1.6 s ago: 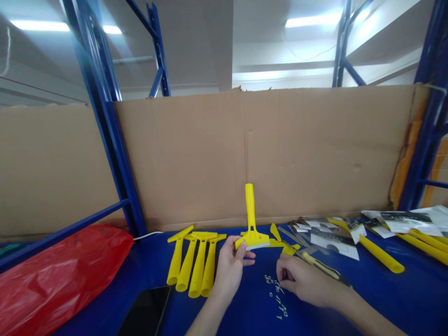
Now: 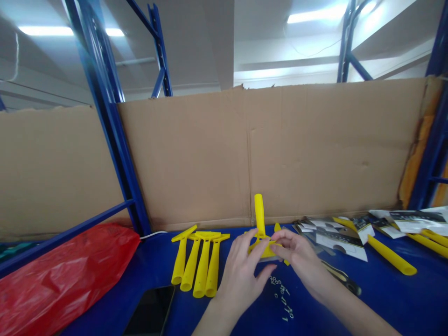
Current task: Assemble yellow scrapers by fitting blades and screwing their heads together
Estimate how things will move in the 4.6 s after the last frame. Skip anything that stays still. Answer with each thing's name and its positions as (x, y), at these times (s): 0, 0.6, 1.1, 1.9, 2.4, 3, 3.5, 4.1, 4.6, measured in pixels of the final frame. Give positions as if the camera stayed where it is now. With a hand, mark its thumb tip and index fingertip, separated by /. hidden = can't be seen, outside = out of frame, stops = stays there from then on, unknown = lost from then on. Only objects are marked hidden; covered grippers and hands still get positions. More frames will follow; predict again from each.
yellow scraper with blade: (261, 230) (262, 230) (258, 227) (267, 223) (251, 223) (255, 236) (241, 242) (263, 264) (265, 267)
left hand: (268, 260)/(269, 239) (256, 257)/(273, 243) (259, 254)/(268, 240) (257, 250)/(260, 237) (255, 242)/(253, 229) (259, 233)/(255, 230) (231, 222)/(232, 221) (252, 231)/(254, 230) (254, 234)/(256, 232)
right hand: (269, 245)/(272, 241) (268, 238)/(268, 236) (268, 243)/(267, 241) (275, 242)/(269, 247) (277, 257)/(275, 247) (279, 232)/(282, 241) (274, 236)/(273, 240) (260, 232)/(264, 233) (261, 236)/(271, 225)

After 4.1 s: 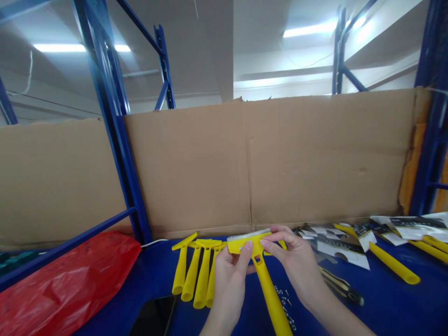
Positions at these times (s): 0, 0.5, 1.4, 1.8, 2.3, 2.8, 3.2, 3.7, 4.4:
yellow scraper with blade: (263, 273) (265, 276) (268, 251) (242, 247) (242, 250) (244, 250) (245, 250) (246, 251) (253, 248)
small metal screw: hidden hidden hidden hidden hidden hidden hidden (281, 299) (270, 272)
left hand: (251, 239)/(254, 238) (254, 242)/(256, 240) (255, 256)/(262, 249) (257, 261)/(255, 258) (257, 264)/(255, 260) (257, 266)/(256, 263) (258, 267)/(257, 263) (260, 267)/(259, 263) (276, 273)/(276, 271)
right hand: (260, 241)/(264, 241) (261, 245)/(271, 233) (268, 241)/(264, 244) (293, 303)/(285, 304) (296, 322)/(287, 321) (292, 301)/(290, 308) (290, 305)/(287, 309) (289, 301)/(286, 307) (274, 271)/(273, 281)

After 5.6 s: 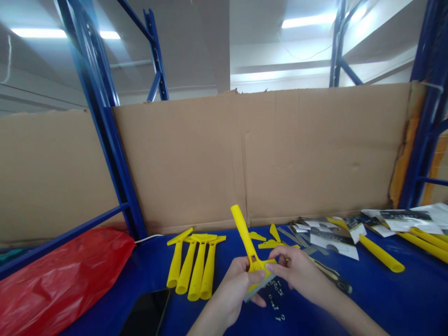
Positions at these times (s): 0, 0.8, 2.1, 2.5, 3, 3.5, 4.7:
yellow scraper with blade: (249, 246) (236, 243) (239, 237) stops
yellow and black screwdriver: (321, 268) (316, 260) (295, 269) (289, 262) (287, 257) (287, 257) (289, 262)
small metal screw: (265, 265) (252, 257) hidden hidden hidden hidden hidden
left hand: (268, 270)/(265, 263) (253, 260)/(252, 256) (257, 255)/(255, 251) (256, 254)/(253, 251) (254, 255)/(254, 251) stops
right hand: (267, 263)/(267, 263) (319, 264)/(312, 257) (303, 269)/(295, 258) (299, 252)/(298, 244) (298, 256)/(296, 237) (298, 250)/(297, 237) (298, 257)/(297, 244)

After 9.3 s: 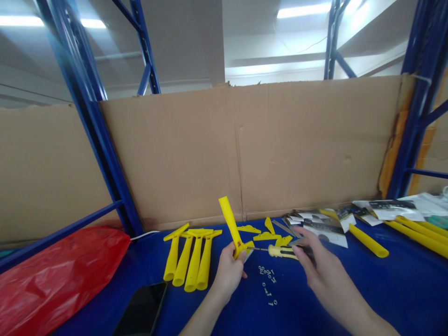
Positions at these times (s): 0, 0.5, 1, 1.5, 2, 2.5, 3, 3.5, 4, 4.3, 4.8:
yellow scraper with blade: (234, 231) (233, 230) (236, 230) (236, 230) (235, 228) (233, 224) (240, 217) (272, 250) (337, 247) (326, 241) (343, 259)
yellow and black screwdriver: (282, 252) (282, 252) (282, 255) (281, 255) (281, 259) (286, 267) (296, 263) (297, 266) stops
yellow scraper handle: (205, 259) (205, 259) (205, 259) (205, 259) (205, 259) (205, 259) (205, 259) (205, 259) (206, 239) (208, 240) (224, 238)
left hand: (249, 249)/(248, 246) (246, 249)/(247, 247) (251, 249)/(248, 246) (251, 249)/(248, 246) (250, 250)/(249, 247) (246, 244)/(246, 244) (241, 237)/(235, 235) (255, 244)/(248, 234) (211, 251)/(209, 244) (209, 251)/(210, 240) (222, 242)/(221, 241)
right hand: (297, 248)/(291, 230) (295, 249)/(292, 229) (295, 256)/(288, 236) (293, 254)/(286, 240) (291, 253)/(288, 253) (291, 271)/(280, 258) (300, 266)/(293, 256) (292, 249)/(274, 236) (346, 249)/(340, 251) (322, 235)/(317, 228) (306, 246)/(300, 249)

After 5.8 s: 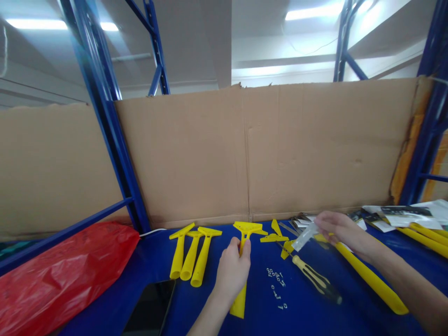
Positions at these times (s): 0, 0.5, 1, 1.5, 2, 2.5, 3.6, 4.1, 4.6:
yellow scraper handle: (242, 263) (247, 274) (247, 276) (254, 277) (260, 293) (266, 288) (275, 286) (277, 286) (258, 276)
metal scraper blade: (305, 236) (273, 238) (272, 239) (281, 229) (293, 242) (268, 245) (269, 246) (268, 246) (249, 231)
left hand: (247, 239)/(244, 252) (258, 236)/(254, 243) (256, 235)/(253, 242) (265, 240)/(268, 247) (277, 260)/(277, 266) (277, 250)/(280, 258) (263, 240)/(265, 247) (259, 243)/(262, 248) (238, 234)/(239, 235)
right hand: (311, 219)/(319, 224) (287, 226)/(291, 233) (275, 238)/(280, 248) (287, 226)/(288, 230) (283, 230)/(283, 227) (266, 244)/(268, 250) (270, 243)/(277, 254) (273, 242)/(275, 251) (284, 250)/(273, 246)

